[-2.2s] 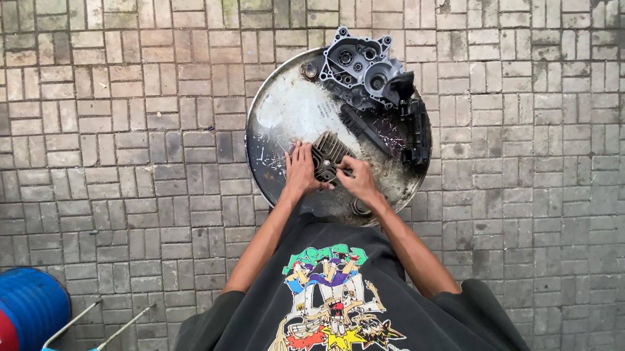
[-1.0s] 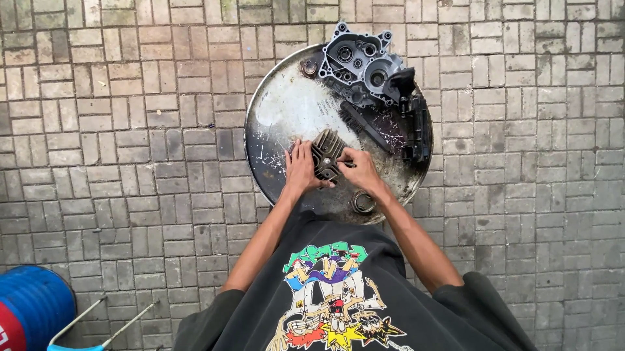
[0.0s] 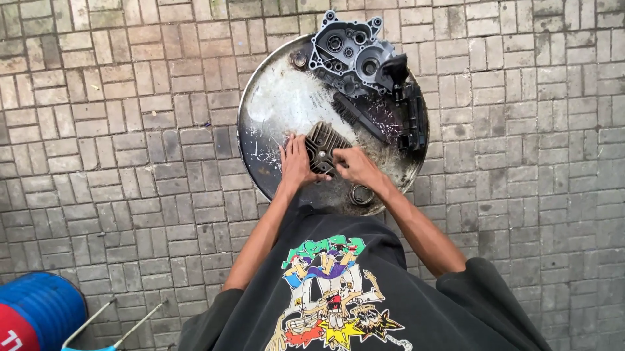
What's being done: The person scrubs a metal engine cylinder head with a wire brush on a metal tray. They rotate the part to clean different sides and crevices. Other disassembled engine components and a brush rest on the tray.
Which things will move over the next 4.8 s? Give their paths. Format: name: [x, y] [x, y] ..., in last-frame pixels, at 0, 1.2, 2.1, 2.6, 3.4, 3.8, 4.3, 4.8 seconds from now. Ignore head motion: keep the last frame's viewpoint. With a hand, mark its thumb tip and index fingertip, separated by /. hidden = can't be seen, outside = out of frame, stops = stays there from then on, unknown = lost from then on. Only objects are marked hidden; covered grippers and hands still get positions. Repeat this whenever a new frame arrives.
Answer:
small thin wire brush: [339, 163] [344, 166] [364, 172] [371, 172] [380, 166] [380, 166] [379, 165] [386, 166]
left hand: [330, 181]/[305, 136] [330, 180]/[306, 135] [331, 180]/[305, 134] [330, 180]/[305, 134] [333, 178]/[304, 130] [330, 185]/[301, 137] [334, 180]/[302, 133] [337, 149]/[311, 123]
right hand: [340, 169]/[338, 169] [343, 171]/[340, 171] [355, 173]/[355, 170] [363, 171]/[362, 164] [366, 167]/[365, 164] [368, 169]/[367, 164] [369, 167]/[369, 162] [372, 166]/[375, 166]

